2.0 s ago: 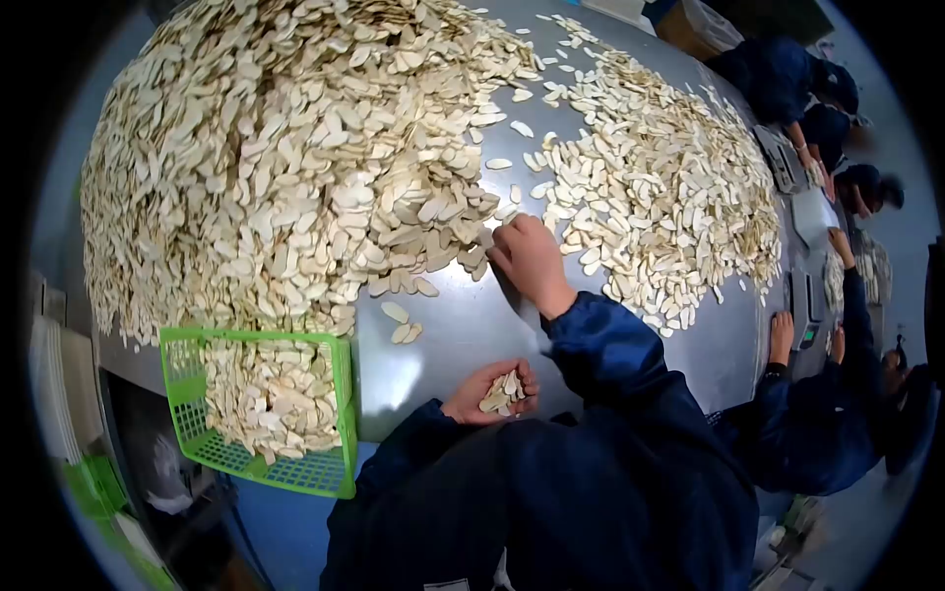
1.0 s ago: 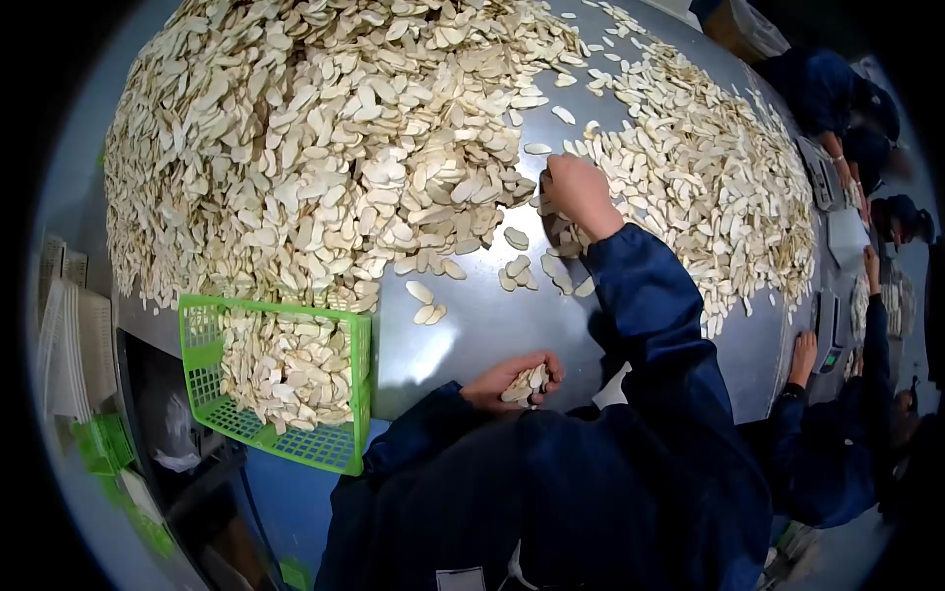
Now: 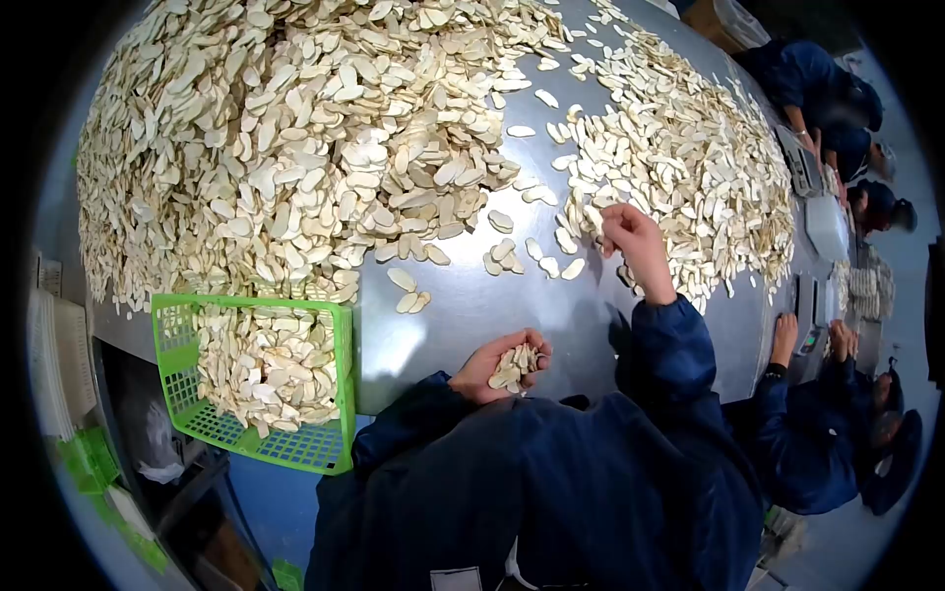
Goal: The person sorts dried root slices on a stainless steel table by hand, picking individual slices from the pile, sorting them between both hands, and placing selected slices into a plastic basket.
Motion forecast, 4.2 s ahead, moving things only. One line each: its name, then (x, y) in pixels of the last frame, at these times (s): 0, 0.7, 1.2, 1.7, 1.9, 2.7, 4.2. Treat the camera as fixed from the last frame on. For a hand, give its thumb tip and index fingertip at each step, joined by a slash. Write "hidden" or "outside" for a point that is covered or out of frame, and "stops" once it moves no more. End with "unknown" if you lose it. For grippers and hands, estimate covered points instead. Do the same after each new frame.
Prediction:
left hand: (521, 333)/(534, 344) (529, 345)/(544, 356) (530, 344)/(542, 357) (530, 344)/(546, 355) (530, 343)/(546, 354) (530, 344)/(547, 360) (518, 355)/(540, 365)
right hand: (603, 228)/(598, 223) (626, 215)/(624, 217) (623, 181)/(631, 184) (608, 206)/(614, 208) (614, 200)/(619, 204) (618, 207)/(613, 205) (530, 259)/(532, 245)

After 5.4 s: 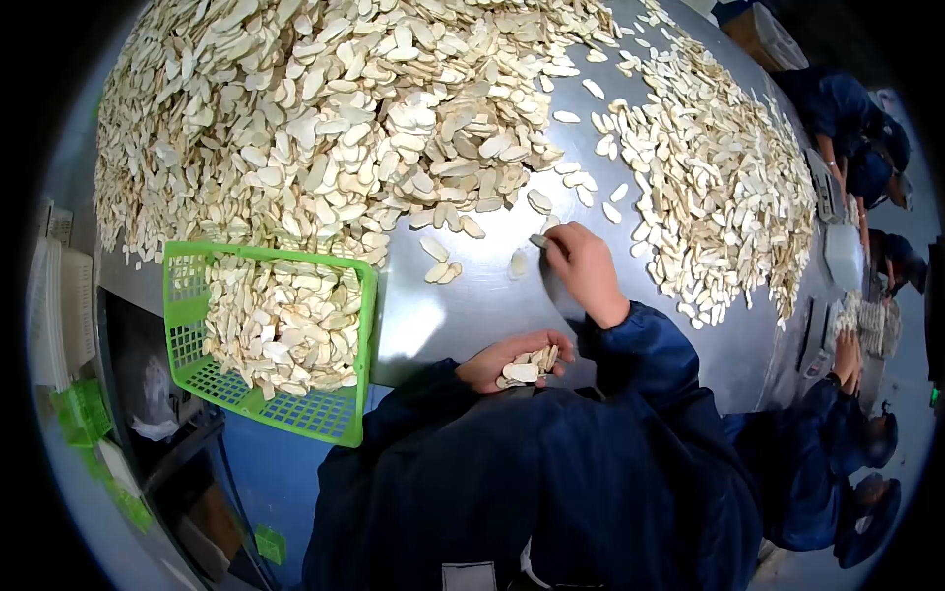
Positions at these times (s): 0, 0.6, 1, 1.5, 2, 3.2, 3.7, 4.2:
handful of dried root slices: (527, 366) (543, 397) (522, 378) (514, 356) (525, 358) (529, 359) (523, 351) (395, 349)
pale oval root slice: (539, 241) (455, 356) (531, 277) (549, 282) hidden hidden hidden hidden
left hand: (544, 335)/(565, 346) (562, 409)/(574, 409) (544, 355)/(558, 365) (525, 319)/(542, 324) (531, 324)/(552, 324) (542, 323)/(563, 331) (528, 314)/(554, 316) (373, 302)/(396, 270)
right hand: (548, 243)/(551, 236) (468, 357)/(468, 344) (540, 285)/(541, 273) (555, 285)/(555, 274) (568, 206)/(576, 186) (566, 203)/(574, 200) (560, 298)/(552, 294) (532, 258)/(537, 234)

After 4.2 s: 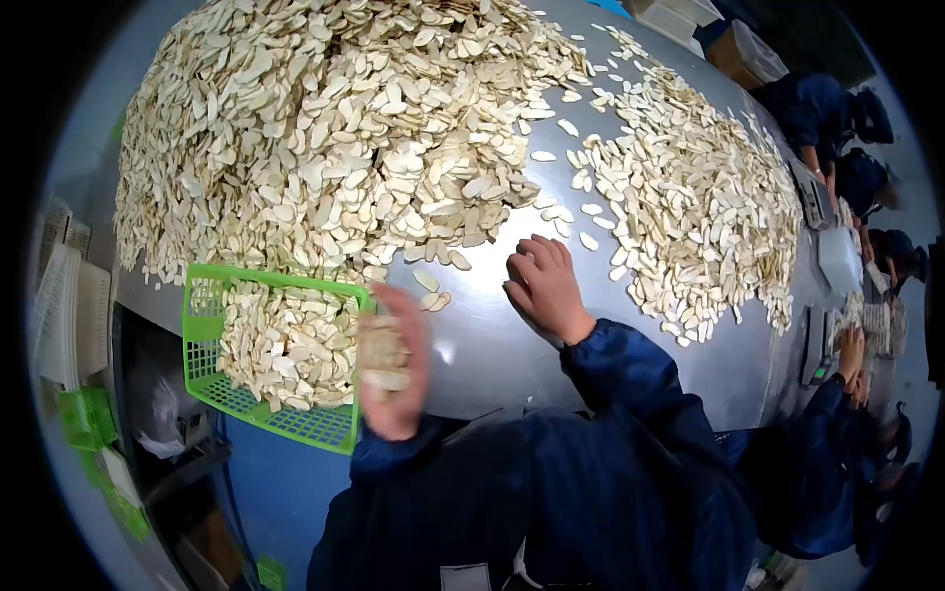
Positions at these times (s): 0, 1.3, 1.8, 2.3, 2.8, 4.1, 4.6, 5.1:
small bunch of dried root slices: hidden hidden hidden (618, 232) (615, 228) (600, 243) (625, 233) (624, 232)
left hand: (367, 315)/(385, 288) (622, 168)/(628, 159) (616, 171)/(613, 164) (589, 144)/(565, 126) (679, 154)/(670, 133) (520, 242)/(516, 222) (543, 202)/(546, 187) (572, 199)/(549, 200)
right hand: (511, 284)/(515, 262) (631, 236)/(623, 227) (631, 226)/(622, 216) (625, 221)/(612, 220) (617, 221)/(604, 220) (590, 242)/(587, 249) (619, 226)/(612, 231) (616, 226)/(610, 231)

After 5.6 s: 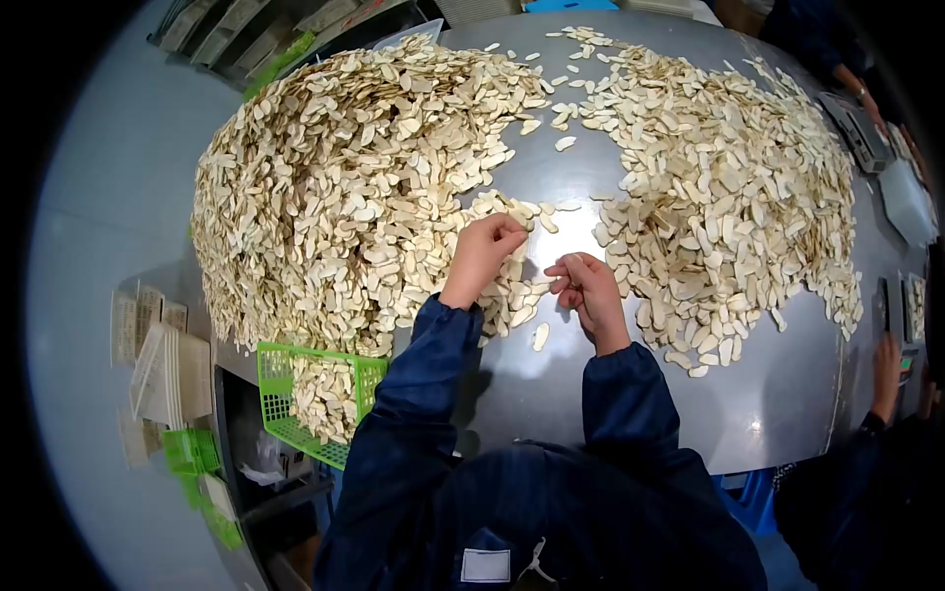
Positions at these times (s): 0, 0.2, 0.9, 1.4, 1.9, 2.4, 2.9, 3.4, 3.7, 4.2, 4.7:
small bunch of dried root slices: (570, 270) (560, 280) (578, 265) (576, 266) (568, 273) (556, 274) (557, 279) (564, 283) (555, 285) (562, 290) (564, 291)
left hand: (524, 237)/(522, 238) (485, 223)/(492, 218) (480, 291)/(483, 282) (437, 296)/(448, 286) (419, 293)/(453, 276) (467, 329)/(463, 311) (434, 316)/(431, 313) (481, 330)/(481, 320) (481, 311)/(477, 307) (490, 282)/(494, 275) (501, 280)/(504, 264)
right hand: (571, 255)/(559, 261) (562, 260)/(544, 255) (571, 265)/(563, 249) (572, 266)/(564, 251) (558, 279)/(547, 268) (552, 277)/(543, 268) (557, 271)/(547, 264) (571, 263)/(558, 268) (565, 266)/(547, 269) (565, 265)/(551, 274) (571, 260)/(546, 263)

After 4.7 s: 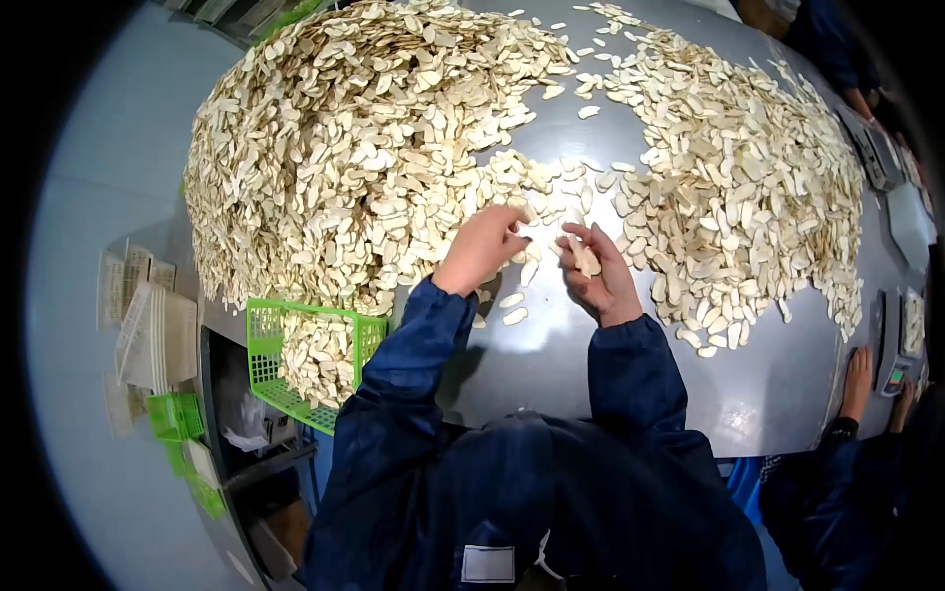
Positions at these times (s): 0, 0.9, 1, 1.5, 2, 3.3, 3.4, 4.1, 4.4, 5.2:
small bunch of dried root slices: (583, 257) (590, 254) (590, 254) (592, 255) (569, 266) hidden hidden (594, 262) (593, 260) (608, 257)
left hand: (520, 239)/(524, 224) (522, 281)/(516, 266) (516, 288)/(512, 269) (520, 289)/(512, 278) (511, 237)/(508, 214) (553, 205)/(556, 208) (551, 202)/(559, 197) (559, 231)/(561, 218) (543, 218)/(547, 194) (544, 169)/(539, 167)
right hand: (593, 226)/(566, 227) (589, 231)/(578, 230) (588, 231)/(578, 229) (590, 232)/(578, 229) (565, 255)/(554, 248) (555, 278)/(548, 257) (555, 283)/(546, 260) (588, 249)/(580, 232) (588, 247)/(592, 227) (607, 238)/(600, 227)

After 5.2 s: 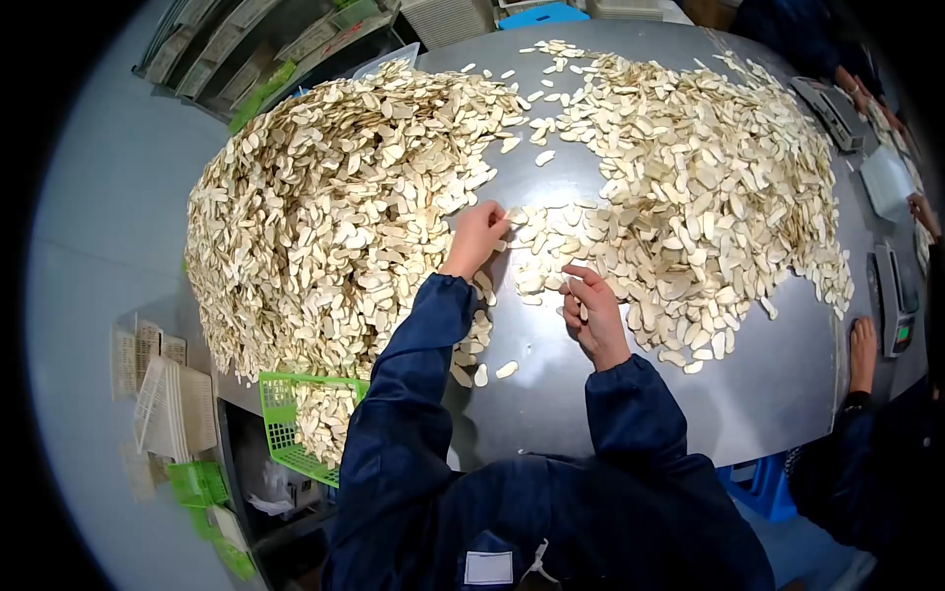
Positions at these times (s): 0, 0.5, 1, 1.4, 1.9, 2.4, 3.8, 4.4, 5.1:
small bunch of dried root slices: (577, 297) (579, 294) (574, 285) (568, 293) (568, 296) (579, 314) (519, 366) (554, 295) (612, 307)
long pale root slice: hidden hidden (540, 264) (544, 281) (543, 285) (543, 281) hidden hidden hidden
pale oval root slice: hidden hidden hidden hidden hidden hidden (500, 267) (524, 294) hidden
left hand: (507, 225)/(503, 224) (542, 250)/(545, 249) (528, 268)/(545, 258) (525, 278)/(537, 268) (527, 285)/(530, 277) (525, 287)/(530, 273) (488, 258)/(497, 248) (519, 297)/(525, 273) (538, 282)/(537, 256)
right hand: (572, 281)/(565, 270) (579, 274)/(567, 264) (613, 262)/(565, 253) (610, 263)/(557, 256) (607, 263)/(557, 257) (572, 282)/(577, 296) (523, 383)/(505, 384) (539, 295)/(538, 293) (600, 320)/(589, 317)

